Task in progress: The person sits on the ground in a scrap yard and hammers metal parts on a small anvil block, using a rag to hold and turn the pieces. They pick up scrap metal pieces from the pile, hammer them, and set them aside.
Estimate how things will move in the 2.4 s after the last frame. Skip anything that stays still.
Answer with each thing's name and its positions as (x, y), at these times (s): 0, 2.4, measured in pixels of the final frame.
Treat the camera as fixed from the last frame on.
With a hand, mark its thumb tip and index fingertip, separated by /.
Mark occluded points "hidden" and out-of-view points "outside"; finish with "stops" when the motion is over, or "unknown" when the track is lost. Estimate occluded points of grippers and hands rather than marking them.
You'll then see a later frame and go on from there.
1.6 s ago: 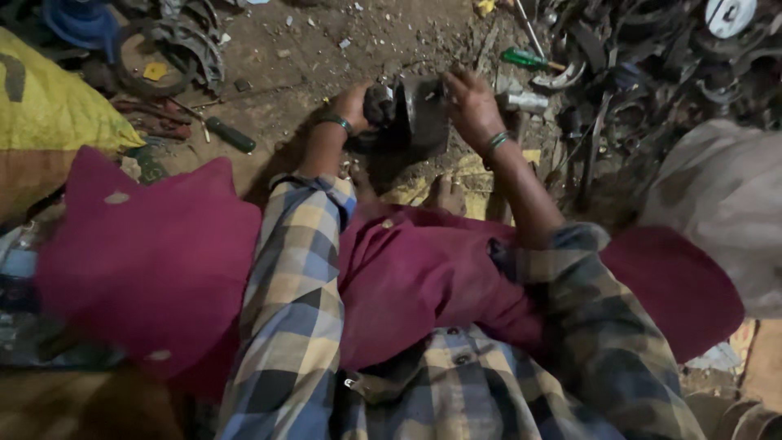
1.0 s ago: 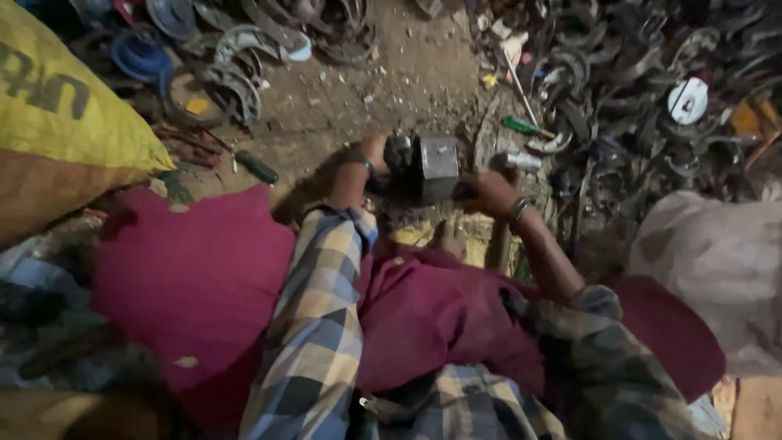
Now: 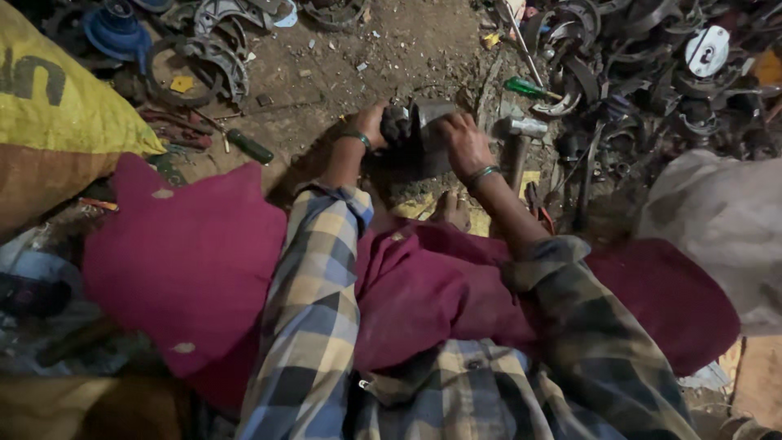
black rag: (396, 128) (556, 139)
left hand: (396, 145)/(397, 97) (561, 146)/(565, 115)
right hand: (445, 129)/(430, 111) (537, 153)/(551, 137)

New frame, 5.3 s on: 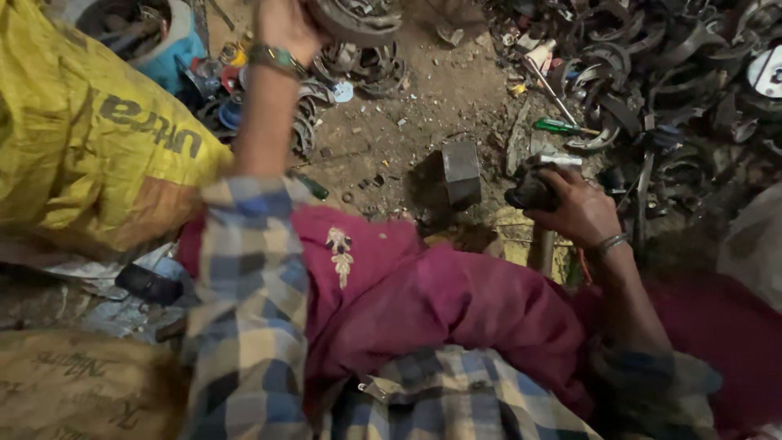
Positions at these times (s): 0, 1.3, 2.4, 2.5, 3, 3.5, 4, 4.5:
black rag: (533, 189) (554, 160) (500, 206) (500, 205) (557, 190) (606, 184) (580, 177) (536, 174)
curved metal brake shoe: (354, 18) (493, 130) (522, 149) (519, 159) (572, 151) (649, 130) (585, 143) (547, 146)
left hand: outside (507, 123)/(487, 102) (500, 136)/(481, 122) (505, 143)/(486, 129) (541, 187)/(526, 119) (552, 239)/(554, 224) (555, 213)/(551, 142) (546, 211)/(536, 134)
right hand: (528, 220)/(543, 172) (589, 164)/(562, 144) (531, 198)/(554, 160) (515, 207)/(542, 165) (563, 196)/(586, 163) (614, 175)/(634, 163) (552, 204)/(590, 175) (564, 207)/(558, 175)

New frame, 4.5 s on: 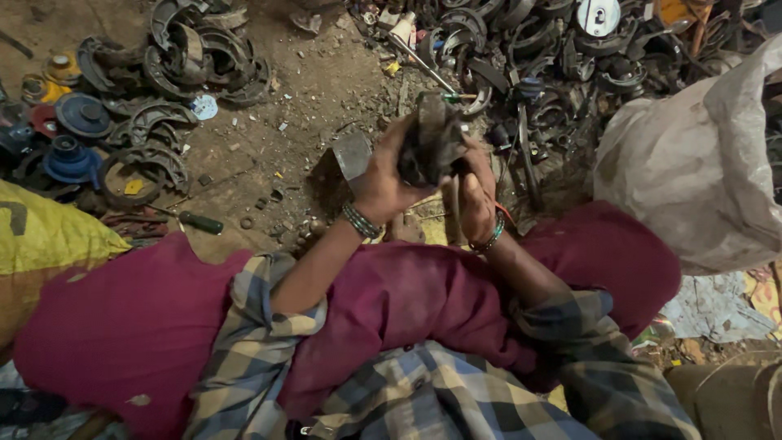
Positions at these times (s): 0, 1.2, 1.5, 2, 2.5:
black rag: (430, 153) (436, 159) (446, 161) (456, 152) (452, 159)
curved metal brake shoe: (433, 122) (448, 131) (453, 130) (464, 118) (450, 122)
left hand: (449, 186)/(419, 113) (443, 185)/(428, 130) (444, 184)/(427, 122) (447, 191)/(436, 117) (441, 179)/(437, 132)
right hand: (463, 179)/(451, 148) (432, 169)/(442, 142) (441, 165)/(449, 143) (444, 162)/(448, 144) (441, 178)/(441, 172)

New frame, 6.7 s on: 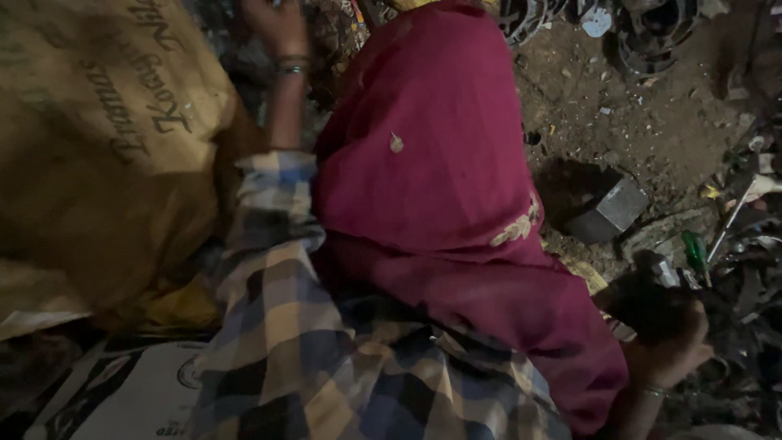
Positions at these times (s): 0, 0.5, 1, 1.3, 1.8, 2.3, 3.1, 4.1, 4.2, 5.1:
steel hammer with wooden handle: hidden hidden hidden hidden hidden (626, 291) (625, 290) (600, 229) (599, 227) (646, 231)
black rag: (648, 306) (669, 309) (723, 294) (712, 273) (659, 243) (551, 176) (552, 181) hidden hidden hidden
curved metal brake shoe: hidden hidden (746, 292) (741, 277) (643, 219) (575, 178) (561, 184) (565, 190) (568, 189) (577, 178)
left hand: outside (631, 224)/(631, 195) (726, 337)/(739, 277) (721, 311)/(741, 241) (648, 255)/(694, 209) (559, 186)/(582, 159) (551, 185)/(574, 169) (558, 177)/(562, 174) (565, 176)/(561, 174) (561, 181)/(557, 181)
right hand: (694, 311)/(682, 296) (722, 322)/(727, 300) (691, 306)/(720, 301) (652, 296)/(717, 289) (614, 286)/(647, 266) (605, 287)/(629, 277) (594, 270)/(614, 294) (590, 243)/(591, 246) (582, 239)/(586, 245) (612, 240)/(618, 248)

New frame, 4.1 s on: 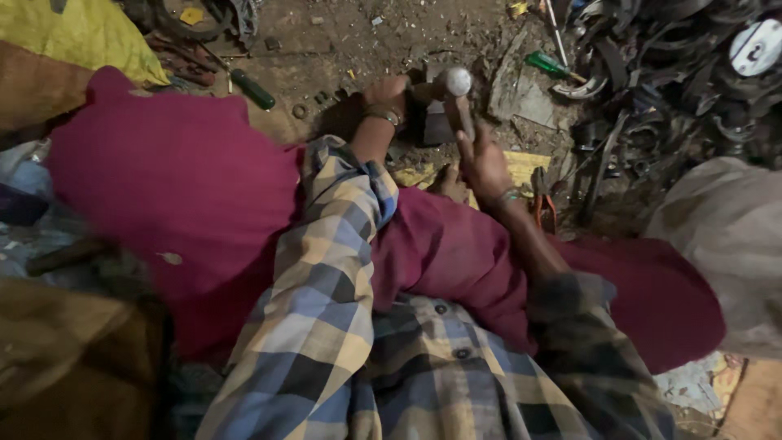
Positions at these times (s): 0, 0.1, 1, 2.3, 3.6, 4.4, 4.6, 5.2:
steel hammer with wooden handle: (461, 108) (458, 107) (493, 78) (468, 80) (504, 76) (484, 94) (629, 30) (522, 64)
curved metal brake shoe: (423, 93) (424, 90) (420, 75) (423, 82) (422, 87) (419, 84) (428, 88) (428, 91)
right hand: (462, 127)/(470, 126) (452, 130)/(464, 129) (474, 110)/(487, 109) (457, 100)/(492, 81) (501, 77)/(522, 68) (485, 112)/(487, 91) (573, 72)/(577, 73) (503, 110)/(504, 109)

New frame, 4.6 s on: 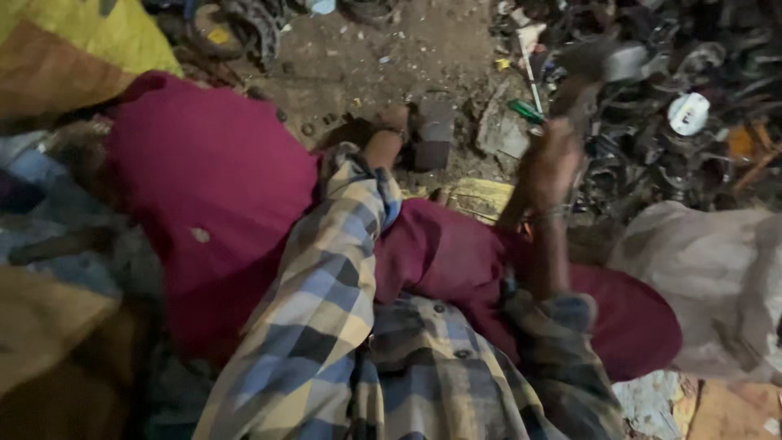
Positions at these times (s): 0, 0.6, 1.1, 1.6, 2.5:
steel hammer with wooden handle: (591, 88) (508, 106) (542, 95) (451, 132) (533, 113)
right hand: (548, 116)/(551, 119) (491, 142)/(491, 142) (512, 141)/(514, 131) (463, 148)/(482, 145) (502, 156)/(507, 144)

